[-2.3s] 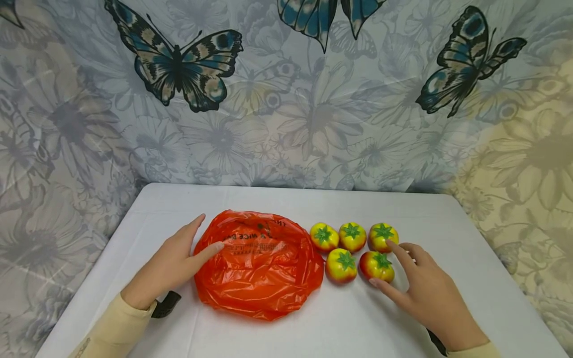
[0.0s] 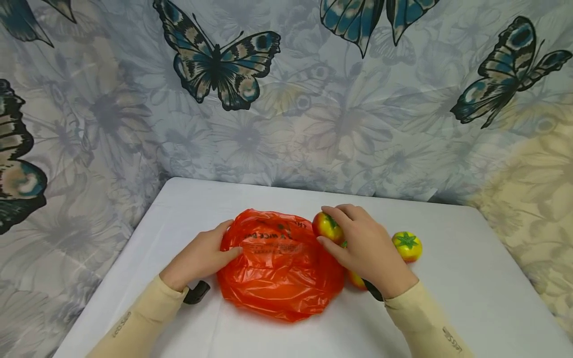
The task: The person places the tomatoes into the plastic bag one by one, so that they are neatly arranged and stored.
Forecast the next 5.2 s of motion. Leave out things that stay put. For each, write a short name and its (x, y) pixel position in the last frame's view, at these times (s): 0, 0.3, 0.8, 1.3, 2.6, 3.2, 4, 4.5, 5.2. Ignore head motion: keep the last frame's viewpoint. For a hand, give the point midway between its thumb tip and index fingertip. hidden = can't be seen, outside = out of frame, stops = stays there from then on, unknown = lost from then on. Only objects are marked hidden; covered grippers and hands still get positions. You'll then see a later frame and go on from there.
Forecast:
yellow-red tomato: (329, 227) (301, 225) (268, 229) (260, 231) (257, 235) (257, 237) stops
right hand: (330, 226) (300, 226) (266, 228) (258, 233) (255, 237) (261, 236) (359, 267) (362, 273) (364, 272)

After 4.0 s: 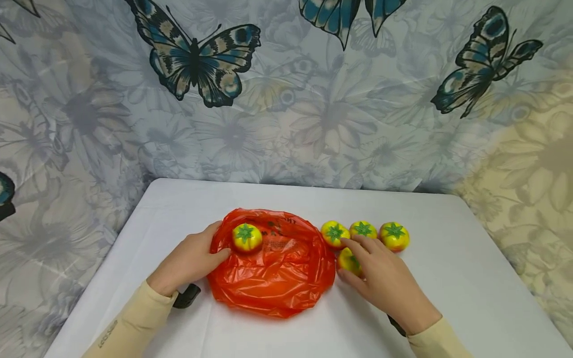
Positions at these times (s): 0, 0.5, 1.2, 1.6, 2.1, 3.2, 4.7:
yellow-red tomato: (353, 263) (353, 263) (354, 260) (340, 241) (306, 229) (275, 231) (275, 234)
right hand: (348, 259) (352, 265) (353, 264) (340, 245) (306, 233) (275, 235) (274, 237)

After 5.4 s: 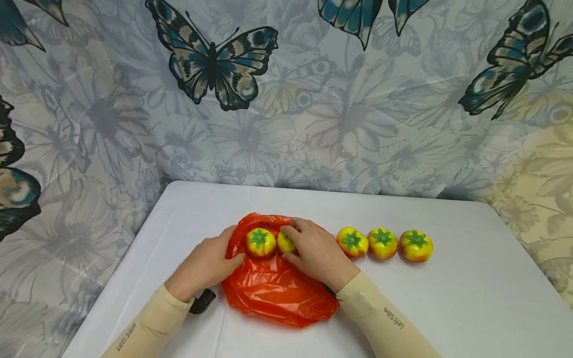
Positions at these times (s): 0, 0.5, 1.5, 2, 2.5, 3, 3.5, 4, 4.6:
yellow-red tomato: (415, 246) (415, 246) (415, 246) (415, 246) (415, 246) (415, 245) (419, 242) (423, 237) (391, 229)
right hand: (289, 244) (288, 243) (391, 228) (418, 233) (418, 236) (413, 241) (418, 239) (420, 234) (390, 228)

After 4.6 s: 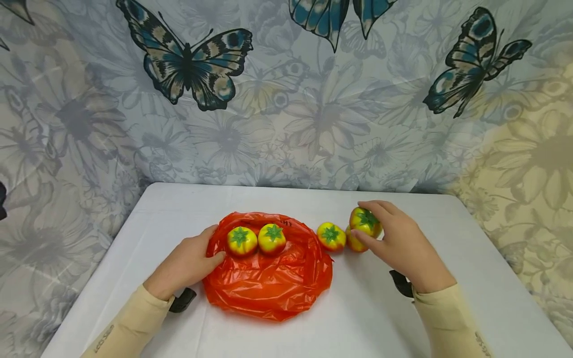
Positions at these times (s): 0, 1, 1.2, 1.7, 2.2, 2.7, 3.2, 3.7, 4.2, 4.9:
yellow-red tomato: (364, 222) (262, 256) (253, 262) (241, 267) (237, 269) (236, 271) (236, 272) (237, 272) (243, 271) (243, 271)
right hand: (364, 221) (258, 258) (248, 264) (236, 270) (232, 272) (231, 272) (233, 275) (233, 271) (270, 258) (359, 231)

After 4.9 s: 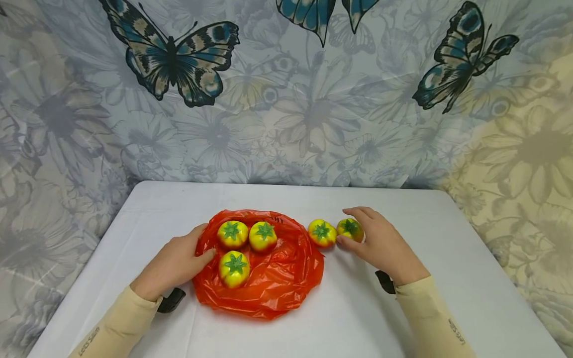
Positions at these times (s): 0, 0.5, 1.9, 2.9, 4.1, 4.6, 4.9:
yellow-red tomato: (350, 232) (349, 231) (356, 228) (305, 237) (260, 272) (258, 276) (259, 278)
right hand: (349, 227) (349, 229) (356, 226) (302, 239) (256, 275) (254, 280) (255, 282)

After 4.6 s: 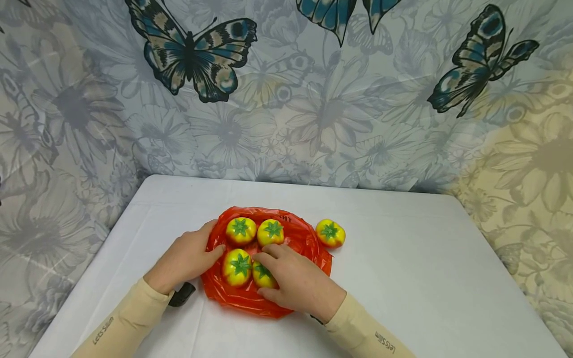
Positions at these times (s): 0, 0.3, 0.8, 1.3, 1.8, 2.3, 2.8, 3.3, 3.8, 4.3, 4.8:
yellow-red tomato: (330, 234) (330, 234) (330, 234) (330, 234) (330, 234) (330, 232) (329, 233) (331, 231) (332, 226) (325, 228) (307, 238)
right hand: (262, 277) (263, 279) (264, 278) (289, 256) (332, 226) (331, 231) (330, 232) (333, 231) (333, 225) (324, 228) (306, 238)

